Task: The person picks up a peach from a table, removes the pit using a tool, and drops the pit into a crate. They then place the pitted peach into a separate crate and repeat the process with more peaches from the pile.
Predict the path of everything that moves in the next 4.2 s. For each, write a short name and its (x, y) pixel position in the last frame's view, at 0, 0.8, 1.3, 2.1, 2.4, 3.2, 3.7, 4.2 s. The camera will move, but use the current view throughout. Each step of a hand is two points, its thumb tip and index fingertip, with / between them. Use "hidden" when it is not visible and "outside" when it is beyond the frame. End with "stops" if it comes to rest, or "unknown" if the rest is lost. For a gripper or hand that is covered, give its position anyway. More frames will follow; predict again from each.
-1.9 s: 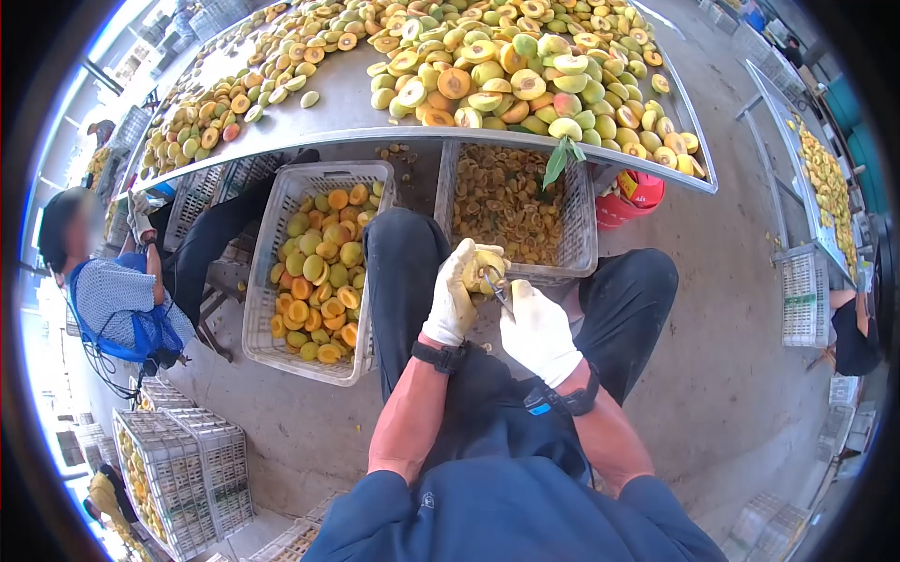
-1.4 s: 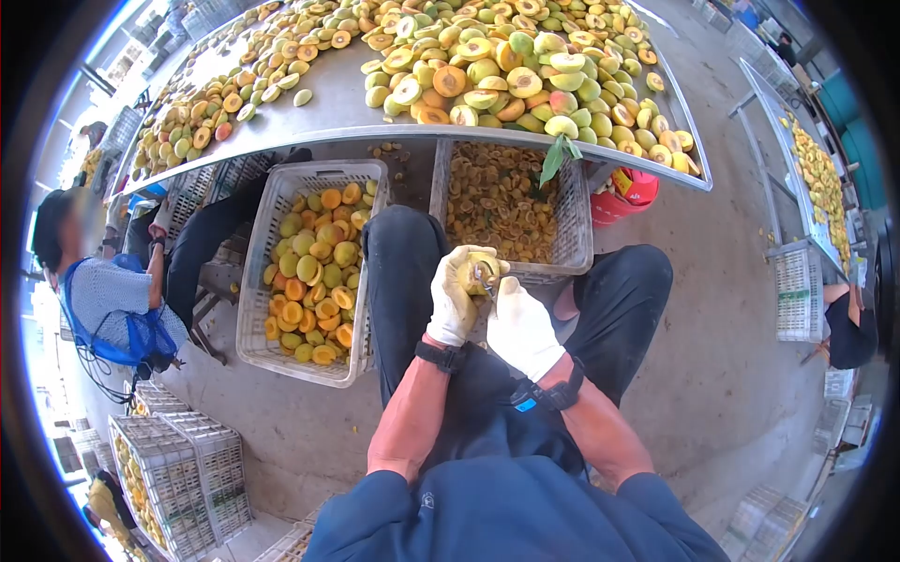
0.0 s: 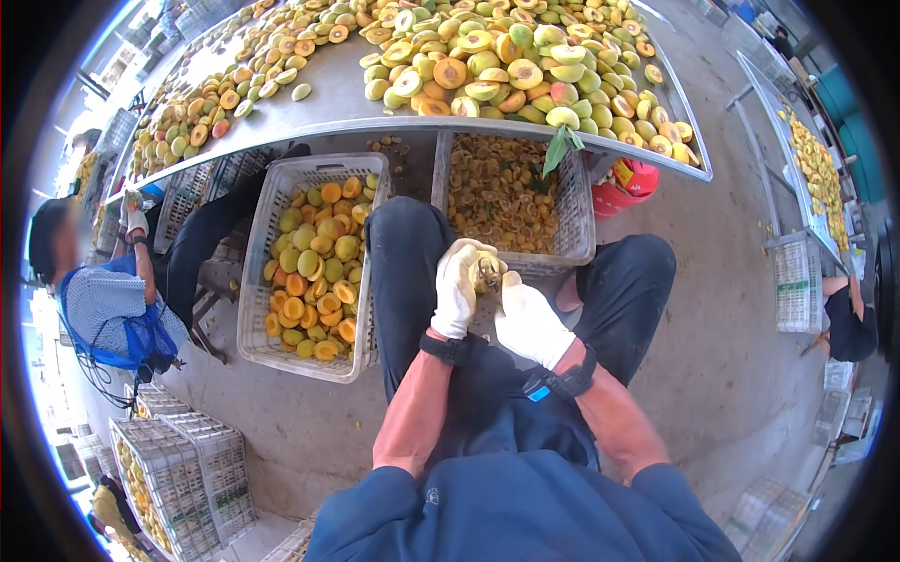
metal pitting tool: (496, 281) (500, 305) (515, 306) (508, 296) (506, 282) (548, 220) (569, 187) (557, 204)
yellow-green peach half: (485, 267) (498, 285) (510, 288) (509, 273) (507, 256) (509, 209) (510, 188) hidden
left hand: (467, 246)/(489, 251) (499, 263)/(510, 277) (520, 273)/(525, 287) (508, 249)/(518, 259) (496, 241)/(515, 240) (483, 214)/(495, 232) (518, 192)/(505, 174) (352, 181)/(324, 164)
right hand: (498, 302)/(496, 293) (508, 325)/(506, 309) (515, 341)/(512, 334) (505, 323)/(508, 324) (505, 314)/(504, 314) (502, 261)/(507, 265) (560, 203)/(553, 200) (557, 226)/(563, 218)

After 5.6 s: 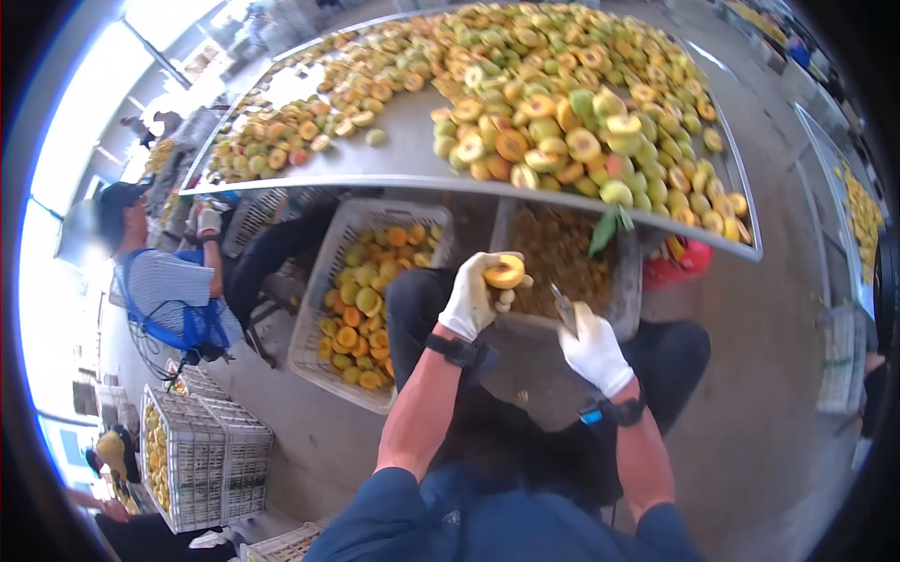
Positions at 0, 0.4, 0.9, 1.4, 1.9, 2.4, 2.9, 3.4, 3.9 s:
metal pitting tool: (564, 308) (524, 334) (524, 339) (519, 343) (517, 354) (518, 355) (538, 343) (549, 332) (590, 272)
orange peach half: (503, 271) (506, 318) (513, 325) (508, 328) (512, 334) (516, 333) (531, 320) (550, 311) (566, 256)
left hand: (494, 254)/(519, 260) (487, 301)/(521, 292) (496, 305)/(525, 300) (491, 312)/(517, 307) (511, 310)/(516, 314) (509, 312)/(519, 314) (523, 297)/(543, 305) (539, 297)/(559, 298) (563, 243)/(566, 235)
right hand: (565, 330)/(572, 320) (534, 352)/(540, 339) (536, 358)/(543, 336) (526, 360)/(532, 348) (525, 373)/(525, 358) (518, 374)/(522, 362) (527, 372)/(524, 362) (544, 353)/(545, 354) (582, 287)/(575, 279)

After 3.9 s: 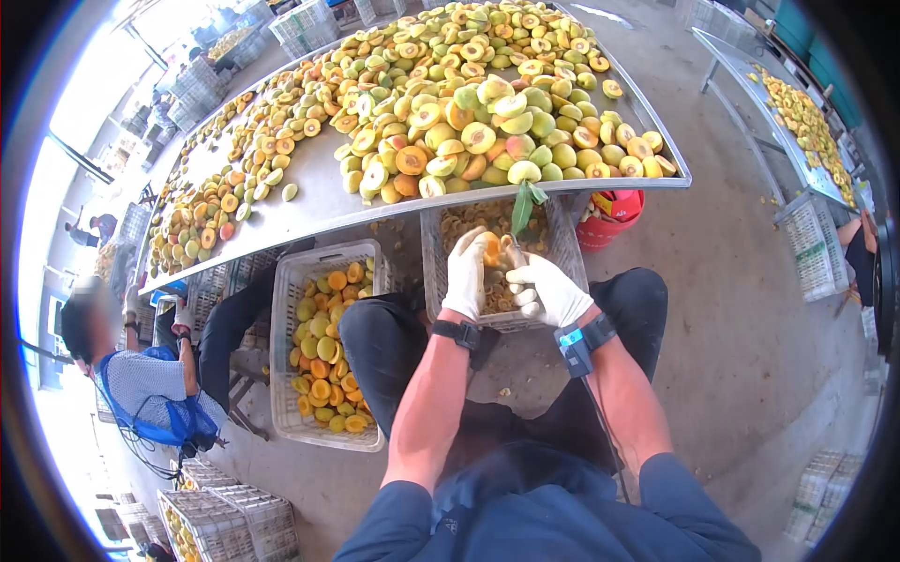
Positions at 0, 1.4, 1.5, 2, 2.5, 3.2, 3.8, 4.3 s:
metal pitting tool: (515, 256) (514, 268) (517, 258) (516, 269) (473, 326) (469, 333) (474, 337) (482, 343)
yellow-orange peach half: hidden (427, 160) (436, 180) (487, 282) (451, 315) (446, 324) (455, 330) (469, 338)
left hand: (482, 237)/(485, 229) (432, 167)/(422, 162) (441, 190)/(431, 175) (475, 291)/(471, 266) (420, 301)/(455, 287) (426, 313)/(447, 297) (440, 316)/(459, 307) (462, 317)/(474, 311)
right hand: (511, 273)/(503, 268) (534, 286)/(527, 268) (524, 281)/(520, 265) (503, 290)/(498, 285) (488, 342)/(492, 330) (483, 344)/(485, 332) (492, 356)/(489, 338) (495, 367)/(491, 350)

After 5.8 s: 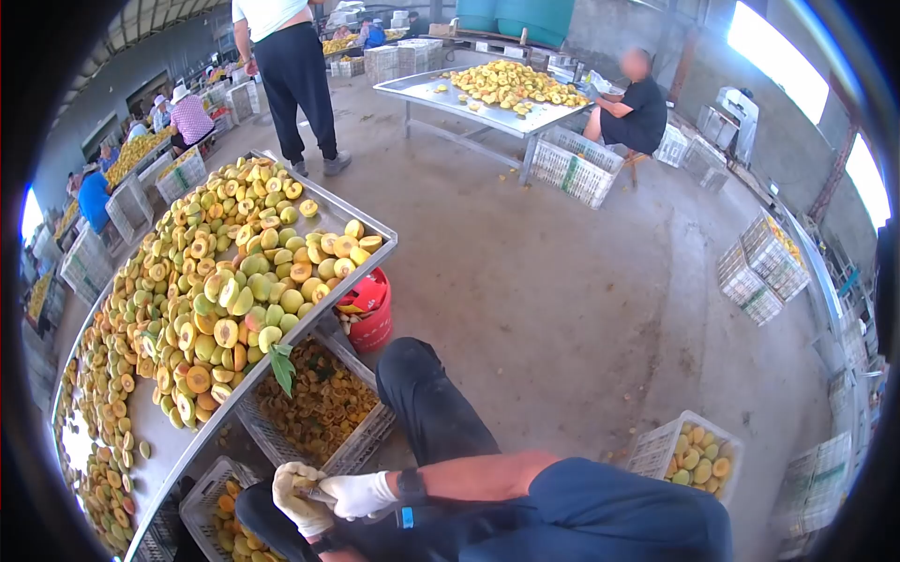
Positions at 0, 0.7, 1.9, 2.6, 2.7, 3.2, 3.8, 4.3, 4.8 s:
metal pitting tool: (318, 495) (316, 474) (300, 429) (294, 400) (294, 403) (308, 400) (300, 387) (302, 398) (311, 376)
yellow-orange peach half: (304, 485) (305, 461) (284, 431) hidden hidden hidden hidden hidden hidden
pale green-yellow peach half: (270, 337) (270, 337) (270, 337) (270, 337) (270, 337) (269, 337) (306, 418) (310, 426) (313, 406)
sprig of green leaves: (283, 368) (283, 368) (283, 368) (283, 368) (283, 368) (286, 377) (306, 461) (311, 469) (310, 456)
left hand: (280, 475)/(291, 468) (280, 450)/(299, 444) (285, 421)/(291, 424) (205, 486)/(190, 489) (220, 438)/(205, 437) (274, 334)/(260, 337) (281, 411)/(302, 406) (302, 420)/(313, 439) (296, 418)/(301, 425)
right hand: (324, 503)/(328, 512) (329, 496)/(326, 493) (313, 446)/(314, 434) (317, 410)/(297, 382) (315, 410)/(302, 387) (332, 409)/(328, 404) (302, 414)/(299, 406) (309, 423)/(308, 420) (314, 400)/(317, 397)

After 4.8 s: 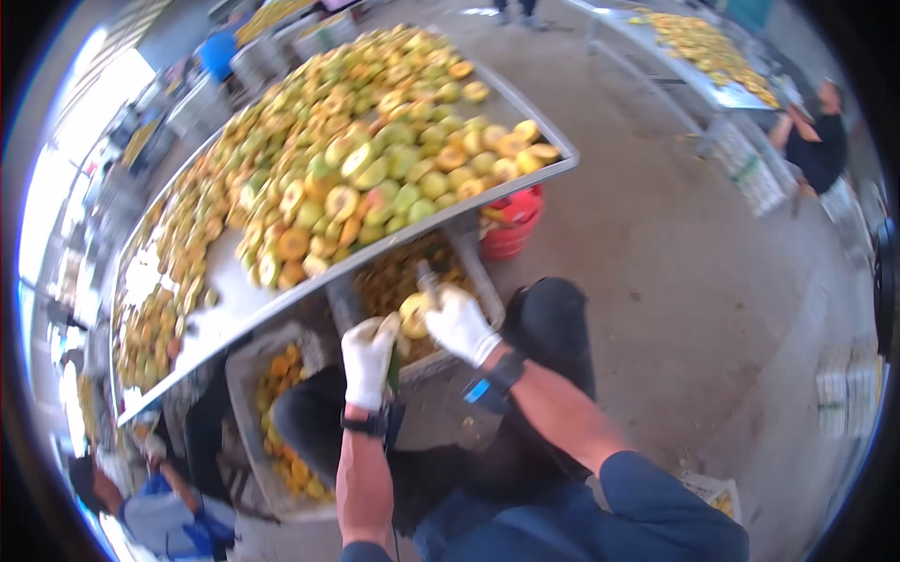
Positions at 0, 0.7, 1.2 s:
metal pitting tool: (429, 282) (409, 310) (407, 345)
pale green-yellow peach half: (418, 315) (402, 345) (386, 382)
left hand: (394, 326)/(397, 334) (357, 318)/(358, 313) (359, 368)/(399, 364)
right hand: (423, 311)/(426, 307) (413, 344)/(403, 330) (416, 367)/(413, 347)

